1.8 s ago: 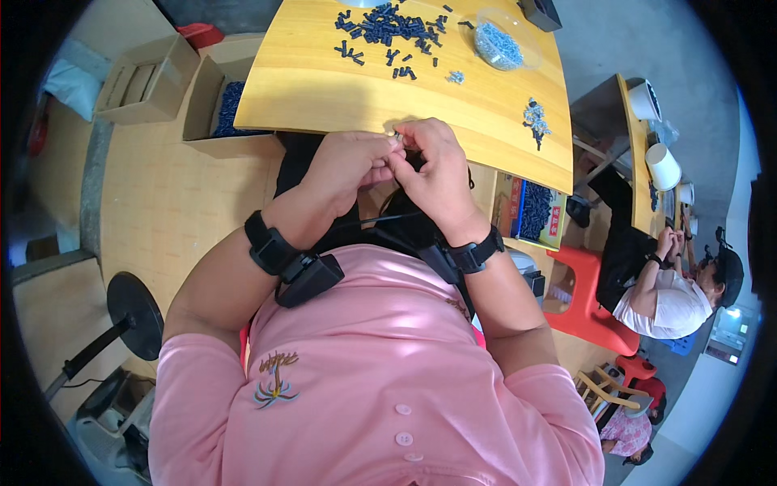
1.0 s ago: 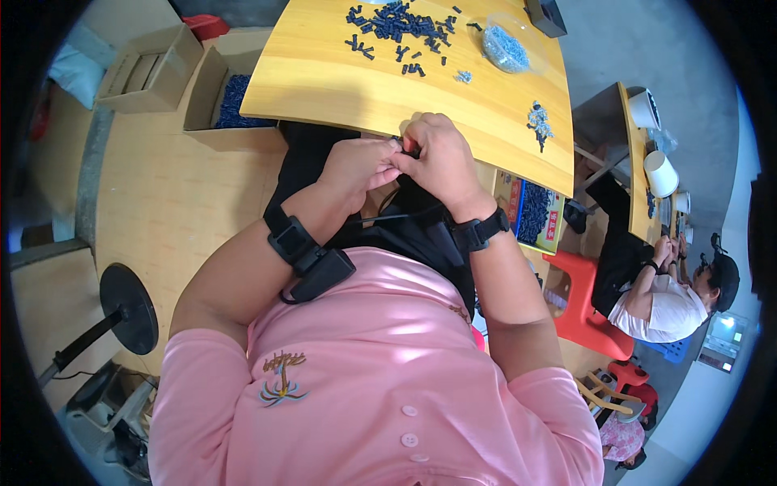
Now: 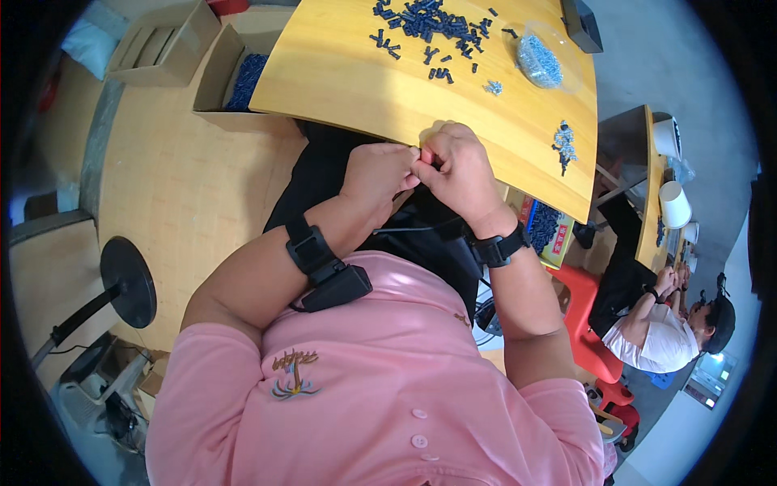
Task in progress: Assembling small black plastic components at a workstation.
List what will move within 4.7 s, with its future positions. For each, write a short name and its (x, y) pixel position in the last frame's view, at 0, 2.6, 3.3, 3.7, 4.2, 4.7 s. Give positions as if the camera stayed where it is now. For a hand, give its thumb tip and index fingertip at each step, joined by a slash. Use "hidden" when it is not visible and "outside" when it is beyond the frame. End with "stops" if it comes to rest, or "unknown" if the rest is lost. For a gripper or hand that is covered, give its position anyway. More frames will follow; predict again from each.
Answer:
right hand: (419, 163)/(437, 165) (416, 157)/(430, 158) (542, 89)/(546, 76) (550, 88)/(549, 87) (564, 88)/(564, 78) (485, 45)/(488, 40)

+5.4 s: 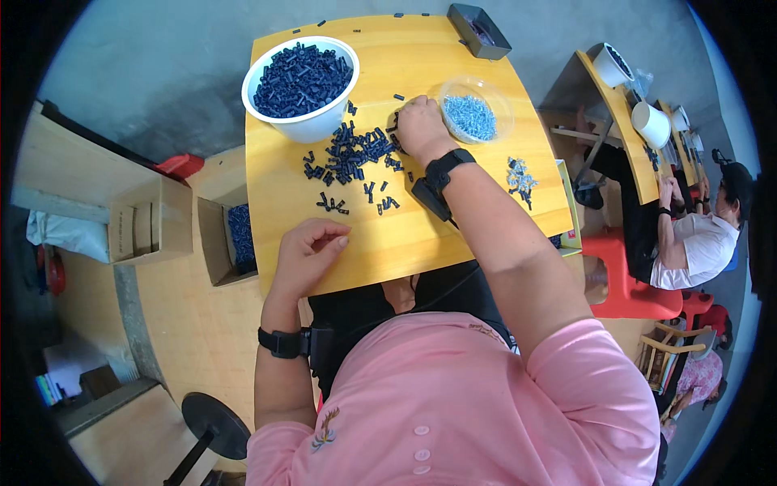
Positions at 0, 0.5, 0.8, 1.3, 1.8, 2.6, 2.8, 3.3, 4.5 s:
left hand: (343, 241)/(344, 233) (340, 235)/(342, 229) (334, 229)/(336, 224) (333, 228)/(335, 222) (327, 225)/(328, 218) (330, 223)/(331, 217) (329, 222)/(329, 216) (330, 222)/(331, 215) (394, 218)/(394, 208)
right hand: (407, 126)/(411, 122) (412, 138)/(411, 133) (410, 148)/(411, 141) (417, 151)/(414, 145) (422, 162)/(417, 160) (456, 163)/(458, 162) (455, 161)/(457, 162) (426, 151)/(428, 146) (411, 219)/(408, 210)

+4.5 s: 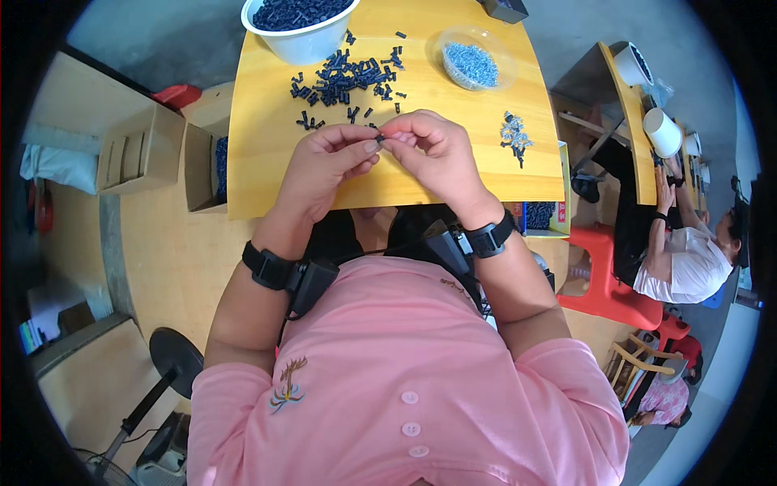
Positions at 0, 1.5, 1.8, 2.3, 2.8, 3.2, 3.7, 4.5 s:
small black plastic component: (380, 139) (389, 150) (392, 152) (381, 153) (344, 136) (344, 138) (345, 138) (378, 153)
left hand: (370, 141)/(373, 134) (382, 146)/(388, 147) (384, 151)/(387, 154) (374, 155)/(379, 153) (338, 140)/(345, 137) (337, 143)/(346, 138) (339, 144)/(346, 139) (375, 162)/(379, 151)
right hand: (389, 145)/(387, 135) (396, 160)/(394, 147) (403, 159)/(403, 150) (409, 144)/(411, 140) (411, 68)/(414, 68) (413, 69)/(413, 67) (416, 81)/(419, 79) (396, 147)/(395, 139)

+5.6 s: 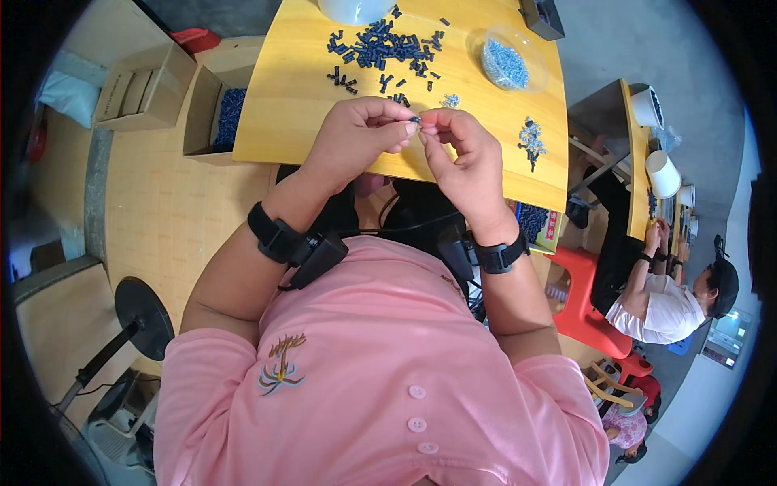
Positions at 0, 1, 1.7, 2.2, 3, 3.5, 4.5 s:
small black plastic component: (414, 120) (407, 132) (382, 114) (381, 116) (414, 126) stops
small black plastic sleeve: hidden hidden (436, 76) (435, 78) (423, 123) (425, 125) (418, 123)
left hand: (410, 128)/(411, 120) (404, 135)/(407, 135) (377, 114)/(381, 117) (375, 117)/(380, 118) (412, 133)/(411, 128) (412, 135)/(412, 131) (408, 129)/(407, 123)
right hand: (429, 137)/(427, 117) (410, 143)/(418, 129) (448, 80)/(449, 76) (443, 78)/(443, 76) (430, 125)/(428, 116) (431, 124)/(430, 117) (423, 121)/(423, 119)

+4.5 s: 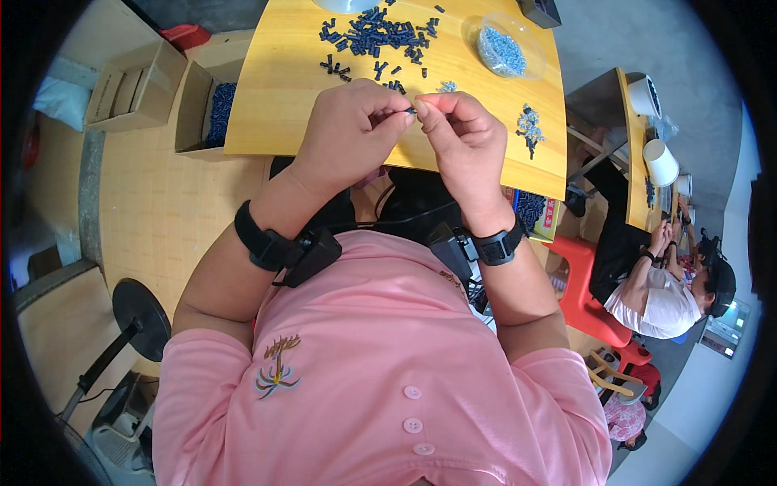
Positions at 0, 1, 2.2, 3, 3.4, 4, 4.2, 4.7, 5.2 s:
small black plastic component: (410, 111) (428, 109) (415, 137) hidden hidden (304, 91) hidden hidden hidden
small black plastic sleeve: (414, 111) (431, 107) (419, 136) hidden hidden (306, 90) hidden hidden hidden
left hand: (404, 117)/(403, 111) (421, 113)/(422, 116) (409, 139)/(405, 146) (398, 158)/(392, 159) (396, 160)/(393, 163) (301, 99)/(304, 100) (211, 87)/(216, 91) (219, 65)/(220, 59) (302, 94)/(306, 87)
right hand: (419, 108)/(420, 106) (424, 129)/(434, 99) (412, 153)/(431, 146) (405, 167)/(422, 163) (402, 170)/(416, 167) (378, 136)/(395, 128) (409, 143)/(421, 136) (411, 101)/(417, 99) (383, 60)/(396, 63)

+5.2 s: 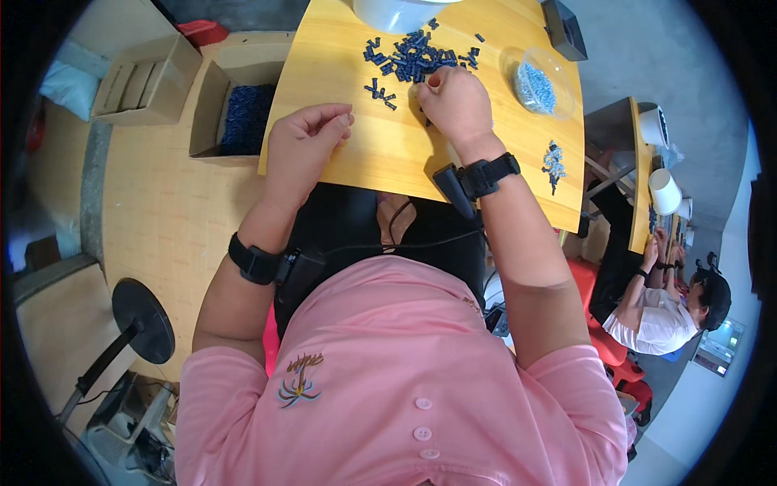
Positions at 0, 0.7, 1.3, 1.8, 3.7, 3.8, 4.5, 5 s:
small black plastic tube: hidden hidden (436, 85) hidden (405, 130) stops
left hand: (346, 117)/(348, 109) (349, 119)/(352, 112) (358, 116)/(359, 110) (392, 110)/(390, 105) (400, 134)/(403, 132) stops
right hand: (424, 87)/(436, 90) (428, 85)/(436, 86) (435, 92)/(445, 93) (436, 106)/(448, 108) (489, 149)/(493, 148) (486, 133)/(489, 135) (481, 132)/(485, 132) (474, 135)/(479, 134)

